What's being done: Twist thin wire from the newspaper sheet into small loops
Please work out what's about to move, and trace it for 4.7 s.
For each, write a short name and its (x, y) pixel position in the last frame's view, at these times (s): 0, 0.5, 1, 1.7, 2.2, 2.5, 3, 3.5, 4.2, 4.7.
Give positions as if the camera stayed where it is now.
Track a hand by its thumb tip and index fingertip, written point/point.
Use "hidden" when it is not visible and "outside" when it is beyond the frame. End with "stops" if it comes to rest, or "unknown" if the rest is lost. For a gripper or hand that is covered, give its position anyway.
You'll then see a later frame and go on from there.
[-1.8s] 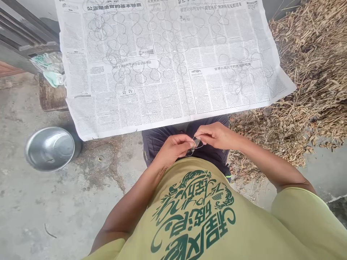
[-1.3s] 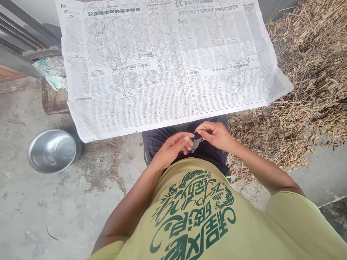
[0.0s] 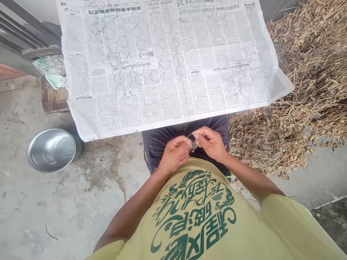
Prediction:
thin curved metal wire: (192, 140) (192, 138) (191, 132) (185, 136) (186, 138) (185, 138) (184, 137) (186, 136) (169, 133) (153, 130)
left hand: (193, 141)/(190, 147) (191, 142)/(192, 145) (180, 131)/(187, 138) (181, 130)/(178, 146) (183, 132)/(176, 147) (182, 133)/(177, 148) (180, 129)/(178, 144) (177, 129)/(179, 140) (159, 126)/(168, 129) (145, 122)/(153, 127)
right hand: (194, 136)/(193, 138) (194, 133)/(194, 136) (199, 126)/(198, 128) (188, 133)/(191, 138) (187, 135)/(191, 139) (185, 135)/(190, 140) (187, 132)/(189, 137) (194, 132)/(199, 140) (188, 109)/(196, 122) (153, 133)/(161, 141)

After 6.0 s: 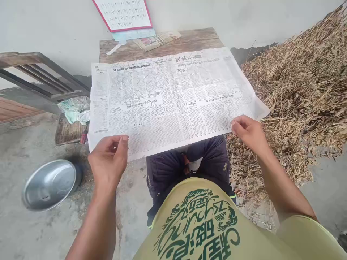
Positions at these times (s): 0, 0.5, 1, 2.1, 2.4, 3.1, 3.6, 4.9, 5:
thin curved metal wire: (128, 138) (159, 148) (164, 148) (175, 149) (177, 149) (177, 151) (176, 152) (180, 153) (178, 153)
left hand: (125, 138)/(125, 139) (159, 151)/(160, 152) (163, 151)/(165, 153) (173, 152)/(175, 153) (176, 152)/(178, 154) (176, 153)/(178, 156) (175, 155)/(177, 156) stops
right hand: (231, 122)/(233, 129) (216, 108)/(217, 108) (229, 96)/(231, 103) (244, 87)/(247, 87) (222, 103)/(222, 106) (231, 89)/(230, 92) (237, 93)/(233, 96) (243, 93)/(247, 99) (236, 90)/(240, 95)

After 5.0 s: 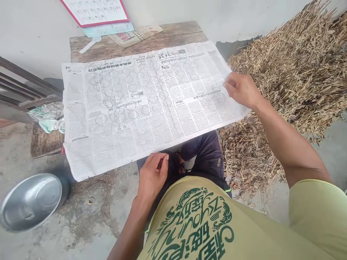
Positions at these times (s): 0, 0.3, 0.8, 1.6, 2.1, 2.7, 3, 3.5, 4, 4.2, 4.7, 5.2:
thin curved metal wire: (168, 155) (166, 156) (169, 157) (178, 148) (176, 150) (176, 152) (176, 153) (177, 156) (173, 154) stops
thin curved metal wire: hidden hidden (218, 88) (186, 126) (181, 147) (181, 157) (183, 157) (182, 155) (176, 153) (176, 152) (177, 151) (178, 157)
left hand: (166, 157)/(168, 158) (164, 159)/(167, 160) (168, 159)/(170, 161) (172, 141)/(176, 146) (170, 143)/(175, 150) (175, 150)/(175, 161) (175, 149)/(174, 159) (175, 147)/(175, 156) (172, 149)/(167, 162) (175, 151)/(166, 162) (167, 148)/(170, 150) (170, 150)/(175, 155)
right hand: (222, 85)/(226, 90) (214, 90)/(216, 92) (211, 87)/(223, 87) (190, 119)/(187, 124) (189, 127)/(184, 138) (182, 135)/(186, 149) (181, 137)/(184, 148) (182, 134)/(187, 149) (181, 135)/(179, 151) (181, 137)/(180, 151) (183, 137)/(181, 150) (176, 151)/(177, 155)

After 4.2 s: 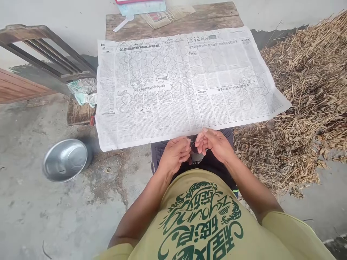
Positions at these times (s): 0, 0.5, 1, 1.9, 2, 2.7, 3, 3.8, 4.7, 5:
thin curved metal wire: (195, 142) (195, 141) (194, 147) (200, 150) (200, 155) (199, 156) (200, 158) stops
left hand: (194, 141)/(183, 150) (187, 136)/(189, 139) (190, 138)/(192, 144) (188, 139)/(196, 144) (188, 139)/(195, 149) (187, 139)/(185, 154) (188, 141)/(187, 153) (191, 143)/(191, 153) (192, 147)/(194, 153) (191, 146)/(194, 153)
right hand: (202, 128)/(197, 142) (204, 128)/(198, 141) (194, 141)/(194, 145) (197, 139)/(199, 149) (197, 139)/(198, 150) (197, 141)/(197, 149) (195, 146)/(195, 146) (195, 151)/(195, 151) (194, 149)/(195, 150) (193, 148)/(195, 149)

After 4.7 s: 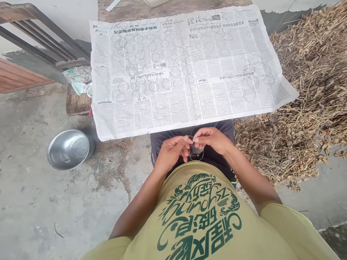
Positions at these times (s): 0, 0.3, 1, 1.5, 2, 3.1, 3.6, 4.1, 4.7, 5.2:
thin curved metal wire: (190, 138) (191, 136) (190, 139) (186, 134) (193, 146) (191, 146) (187, 141) (190, 144) (190, 142) (190, 139)
thin curved metal wire: (196, 152) (197, 151) (200, 150) (194, 145) (204, 136) (199, 134) (195, 134) (195, 139) (195, 139) (196, 137)
left hand: (191, 137)/(193, 144) (190, 137)/(193, 145) (197, 145)/(194, 148) (191, 138)/(189, 140) (196, 144)/(193, 149) (189, 148)/(192, 149) (186, 141)/(187, 146) (191, 143)/(189, 151) (192, 140)/(189, 148) (191, 138)/(188, 144)
right hand: (193, 140)/(194, 141) (192, 139)/(194, 140) (191, 139)/(193, 140) (200, 149)/(191, 146) (198, 146)/(207, 147) (206, 131)/(206, 133) (204, 139)/(204, 125) (199, 138)/(200, 141) (199, 140)/(197, 136) (201, 140)/(195, 135)

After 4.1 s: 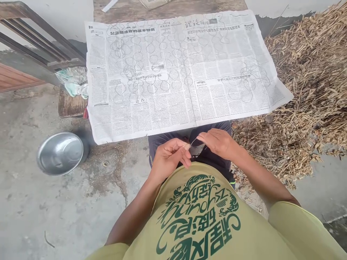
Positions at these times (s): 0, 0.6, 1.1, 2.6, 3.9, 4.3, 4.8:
thin curved metal wire: (190, 146) (189, 143) (189, 141) (194, 138) (182, 133) (185, 134) (189, 131)
thin curved metal wire: (195, 141) (194, 140) (196, 138) (201, 137) (193, 139) (195, 139) (197, 142)
left hand: (191, 144)/(189, 153) (192, 142)/(189, 150) (190, 140)/(187, 146) (194, 136)/(195, 141) (191, 144)/(195, 148) (195, 143)/(196, 146) (198, 141)/(197, 140)
right hand: (199, 140)/(200, 142) (198, 141)/(196, 137) (200, 142)/(195, 136) (198, 143)/(199, 151) (199, 148)/(196, 142) (200, 141)/(194, 139) (200, 138)/(195, 133)

